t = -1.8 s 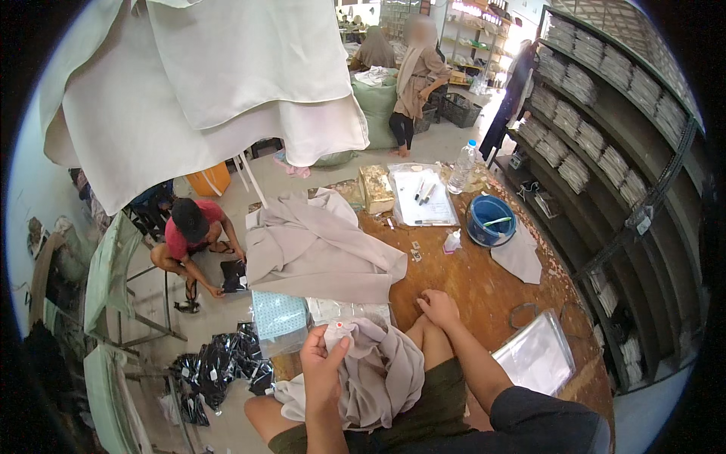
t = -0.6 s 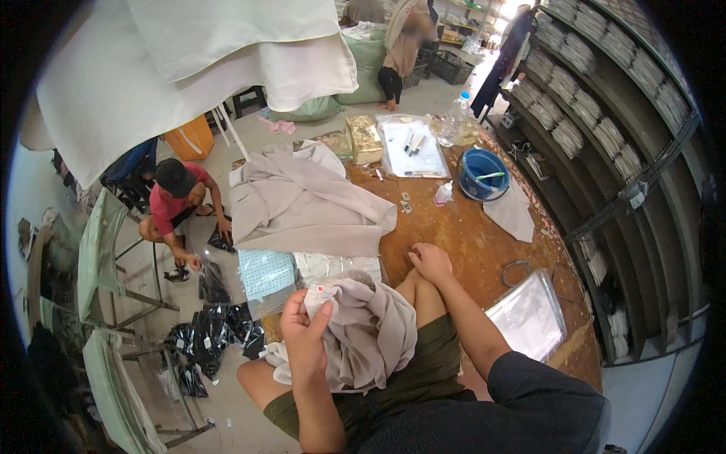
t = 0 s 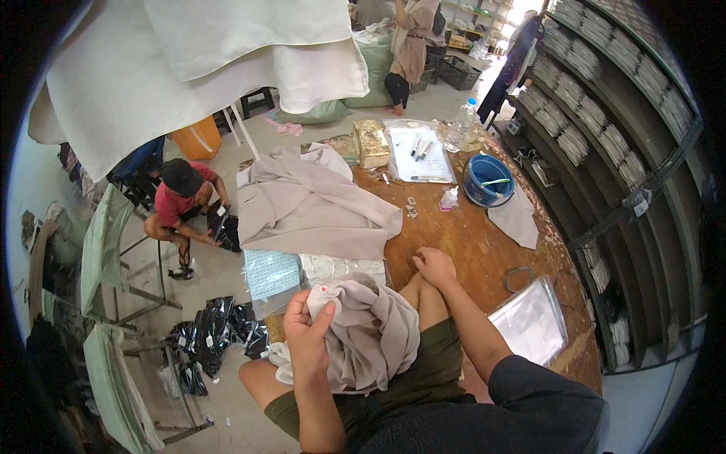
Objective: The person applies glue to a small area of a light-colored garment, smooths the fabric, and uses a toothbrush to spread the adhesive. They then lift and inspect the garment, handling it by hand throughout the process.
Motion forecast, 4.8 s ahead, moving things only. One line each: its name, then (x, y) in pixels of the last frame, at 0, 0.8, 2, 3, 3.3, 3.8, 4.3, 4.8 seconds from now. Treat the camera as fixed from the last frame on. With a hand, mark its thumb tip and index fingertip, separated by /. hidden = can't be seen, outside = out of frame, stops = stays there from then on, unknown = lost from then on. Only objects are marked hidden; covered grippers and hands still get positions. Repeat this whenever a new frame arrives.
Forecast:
light beige trousers with red sticker: (361, 335) (337, 337) (332, 349) (345, 347) (346, 348) (340, 349) (335, 355) (339, 356)
left hand: (331, 305)/(318, 288) (302, 291)/(289, 279) (319, 299)/(307, 289) (325, 303)/(314, 295) (326, 303)/(316, 295) (330, 302)/(318, 292) (337, 305)/(326, 293) (337, 312)/(323, 300)
right hand: (416, 259)/(420, 256) (352, 259)/(348, 246) (324, 296)/(310, 284) (328, 298)/(315, 286) (330, 299)/(317, 287) (333, 289)/(325, 281) (341, 292)/(330, 286) (359, 265)/(355, 258)

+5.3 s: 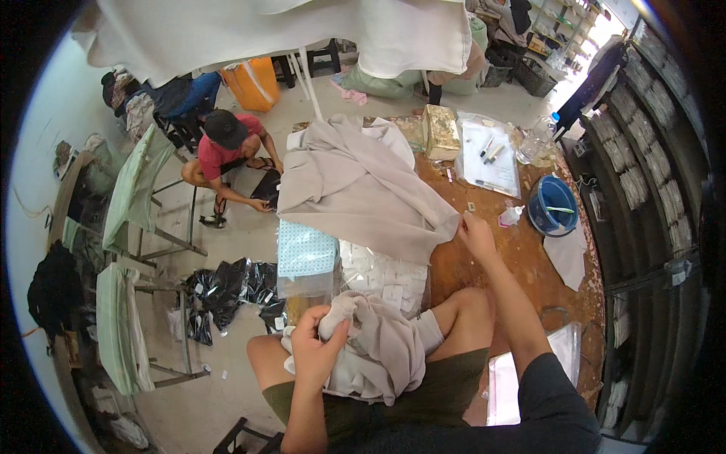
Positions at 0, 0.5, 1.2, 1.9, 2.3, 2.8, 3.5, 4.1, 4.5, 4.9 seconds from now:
light beige trousers with red sticker: (372, 347) (366, 334) (358, 372) (396, 373) (408, 387) (402, 366) (387, 359) (383, 350) (361, 345) (344, 367)
left hand: (347, 322)/(336, 310) (340, 313)/(326, 301) (371, 340)/(367, 318) (316, 384)/(318, 353) (251, 385)/(201, 290) (261, 329)/(213, 222) (261, 323)/(219, 242) (286, 325)/(237, 232) (247, 310)/(202, 251) (204, 341)/(161, 316)
right hand: (460, 228)/(463, 223) (457, 195)/(455, 191) (389, 341)/(363, 291) (502, 345)/(471, 336) (633, 300)/(624, 249) (622, 246)/(580, 202) (587, 235)/(545, 208) (559, 234)/(522, 218) (515, 265)/(493, 225) (449, 288)/(444, 263)

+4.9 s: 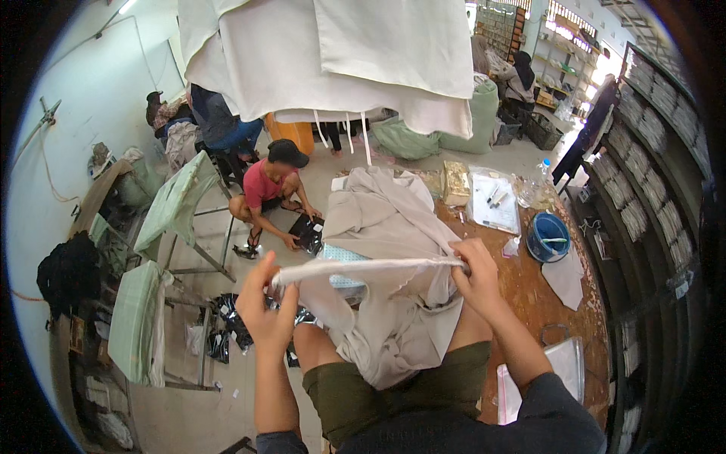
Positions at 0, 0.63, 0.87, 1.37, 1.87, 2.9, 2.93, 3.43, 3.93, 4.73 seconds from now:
light beige trousers with red sticker: (388, 316) (318, 330) (318, 324) (371, 320) (375, 321) (402, 352) (400, 354) (410, 359) stops
beige long-sleeved top: (386, 216) (386, 216) (386, 216) (386, 216) (386, 216) (386, 216) (386, 216) (386, 216) (385, 224) (395, 229)
left hand: (292, 283)/(273, 252) (155, 333)/(134, 329) (164, 289)/(153, 282) (372, 323)/(367, 319) (368, 340)/(359, 330) (482, 355)/(473, 346) (501, 363)/(493, 357) (426, 357)/(417, 336) (424, 373)/(418, 349) (421, 368)/(417, 345)
right hand: (458, 267)/(453, 244) (406, 309)/(396, 295) (433, 293)/(422, 282) (412, 306)/(416, 318) (395, 326)/(387, 314) (490, 355)/(481, 350) (511, 345)/(504, 341) (513, 275)/(511, 270) (400, 236)/(406, 226) (459, 301)/(463, 301)

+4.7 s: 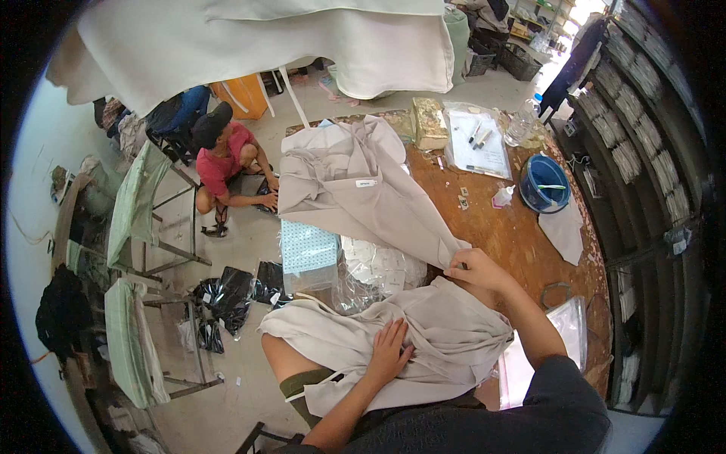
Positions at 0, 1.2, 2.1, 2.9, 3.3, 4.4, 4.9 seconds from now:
beige long-sleeved top: (357, 195) (376, 188) (353, 221) (409, 95) (347, 142) (123, 184) (162, 225)
left hand: (412, 348)/(404, 324) (328, 169)/(325, 170) (310, 256)/(329, 241) unknown
right hand: (448, 274)/(452, 271) (492, 227)/(491, 220) (388, 289)/(400, 251) (620, 36)/(619, 20) (588, 43)/(578, 31) (226, 227)/(208, 141) (358, 145)/(342, 127)

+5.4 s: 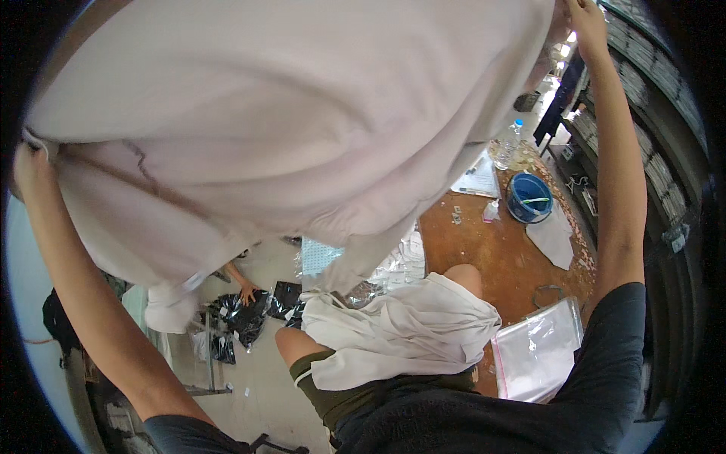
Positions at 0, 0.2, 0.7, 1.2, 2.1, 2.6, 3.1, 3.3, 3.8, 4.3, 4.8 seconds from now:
beige long-sleeved top: (301, 136) (332, 147) (289, 297) (279, 317) (328, 214) (388, 250) (355, 263) (359, 266) (350, 256) (347, 250) (344, 249)
small white paper tag: hidden hidden hidden (362, 351) (393, 266) (414, 199) (357, 251) (354, 252) (349, 247) (349, 253) (348, 255)
right hand: outside (574, 5)/(560, 3) (359, 381)/(357, 375) (383, 317)/(378, 309) (518, 152)/(514, 148) (426, 179)/(419, 179) (359, 226)/(352, 228) (369, 227)/(364, 223) (366, 259)/(364, 247) (359, 264)/(356, 254) (359, 266)/(356, 257)

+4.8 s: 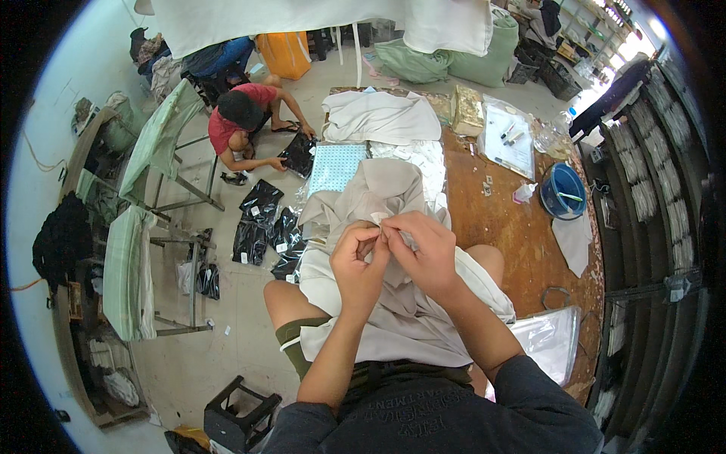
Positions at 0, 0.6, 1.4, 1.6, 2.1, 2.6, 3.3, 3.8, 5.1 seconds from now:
beige long-sleeved top: (372, 207) (371, 219) (384, 217) (386, 211) (385, 204) (376, 217) (398, 220) (386, 209) (385, 215)
small white paper tag: (379, 218) (392, 209) (464, 188) (467, 191) (474, 198) (481, 206) (481, 206) (481, 206) hidden
small white glue bottle: (523, 193) (523, 193) (523, 193) (523, 193) (523, 193) (523, 193) (523, 193) (523, 193) (448, 180)
left hand: (383, 237)/(379, 230) (367, 232)/(366, 230) (346, 225)/(344, 226) (346, 220)/(345, 220) (357, 220)/(355, 223) (353, 256)/(348, 237) (393, 291)/(387, 282) (377, 241)/(396, 241) (336, 230)/(363, 213)
right hand: (389, 234)/(389, 222) (408, 200)/(414, 195) (468, 188)/(469, 182) (485, 194)/(486, 191) (443, 195)/(443, 188) (379, 254)/(379, 251) (420, 282)/(414, 275) (426, 226)/(424, 219) (445, 195)/(447, 171)

